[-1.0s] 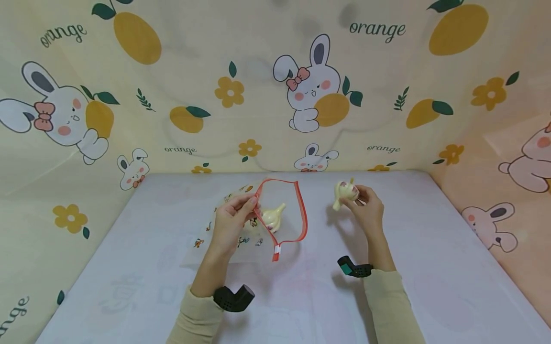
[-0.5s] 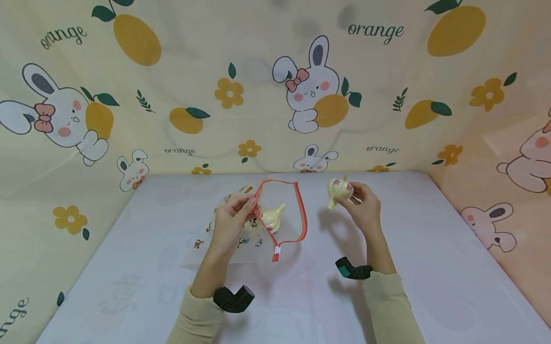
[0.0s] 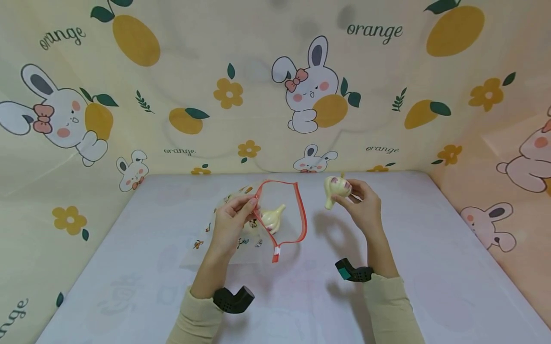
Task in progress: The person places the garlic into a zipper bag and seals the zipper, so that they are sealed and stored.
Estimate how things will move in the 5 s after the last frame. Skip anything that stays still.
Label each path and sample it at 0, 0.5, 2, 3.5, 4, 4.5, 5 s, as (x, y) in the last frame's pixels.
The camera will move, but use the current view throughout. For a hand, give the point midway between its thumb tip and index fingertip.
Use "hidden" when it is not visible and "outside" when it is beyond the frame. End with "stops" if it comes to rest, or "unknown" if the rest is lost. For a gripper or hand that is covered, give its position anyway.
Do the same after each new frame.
garlic bulb with purple streaks: (337, 188) (332, 188) (316, 193) (287, 208) (275, 217) (268, 222) (263, 222)
left hand: (261, 199) (260, 199) (261, 199) (259, 198) (258, 198) (255, 196) (247, 193)
right hand: (344, 189) (340, 189) (323, 194) (293, 211) (280, 220) (282, 217) (295, 213)

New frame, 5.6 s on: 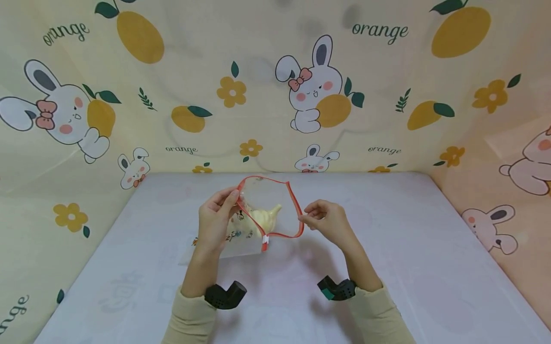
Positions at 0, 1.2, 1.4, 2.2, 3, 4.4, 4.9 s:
clear cartoon-print bag with red zipper: (244, 221) (250, 219) (250, 220) (252, 222) (255, 226) (262, 230) (262, 233)
garlic bulb with purple streaks: (263, 221) (260, 217) (260, 218) hidden hidden hidden (283, 238)
left hand: (244, 190) (248, 193) (253, 194) (279, 206) (294, 214) (318, 222) (324, 230)
right hand: (308, 217) (303, 216) (303, 215) (307, 212) (309, 212) (318, 216) (327, 234)

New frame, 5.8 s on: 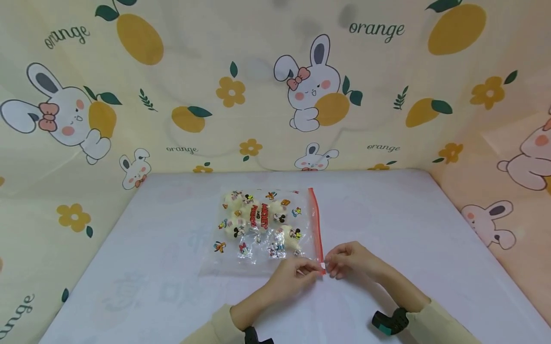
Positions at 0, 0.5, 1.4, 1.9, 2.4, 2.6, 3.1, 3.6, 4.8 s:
clear cartoon-print bag with red zipper: (263, 231) (262, 231) (248, 220) stops
garlic bulb with purple streaks: (288, 237) (288, 237) (272, 226) stops
left hand: (326, 273) (326, 285) (314, 266) (312, 256) stops
right hand: (332, 261) (322, 272) (304, 253) (305, 254) (305, 256) (305, 256) (304, 255) (304, 251) (304, 246)

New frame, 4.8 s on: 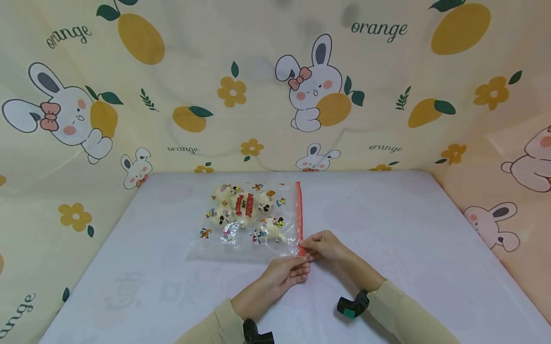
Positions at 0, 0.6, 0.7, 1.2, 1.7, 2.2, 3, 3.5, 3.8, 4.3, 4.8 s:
right hand: (305, 247) (304, 244) (305, 244) (304, 240) (304, 237) (304, 236) (304, 233) (304, 231) (304, 230) (304, 227) (303, 225)

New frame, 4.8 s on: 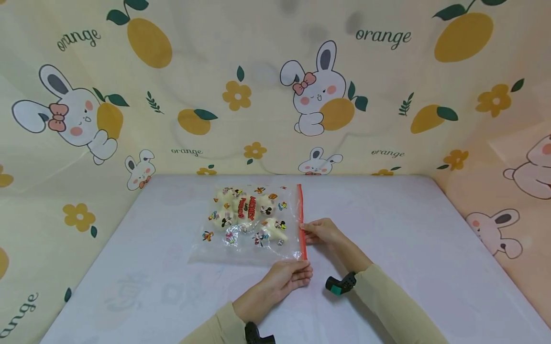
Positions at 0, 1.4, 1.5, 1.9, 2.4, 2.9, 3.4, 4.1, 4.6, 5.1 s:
right hand: (305, 228) (305, 222) (305, 221) (305, 219) (305, 217) stops

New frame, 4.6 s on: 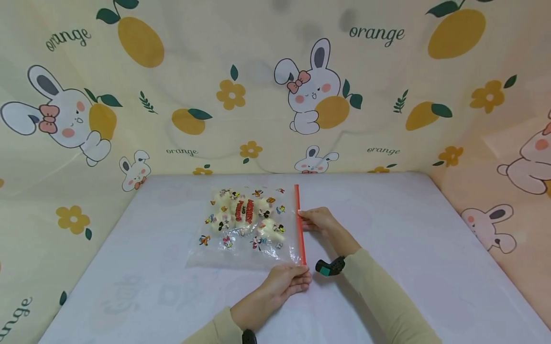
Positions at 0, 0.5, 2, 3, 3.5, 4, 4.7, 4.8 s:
left hand: (315, 268) (316, 269) (316, 271) (316, 274) (318, 277) (319, 281) stops
right hand: (303, 214) (303, 213) (303, 208) (305, 206) stops

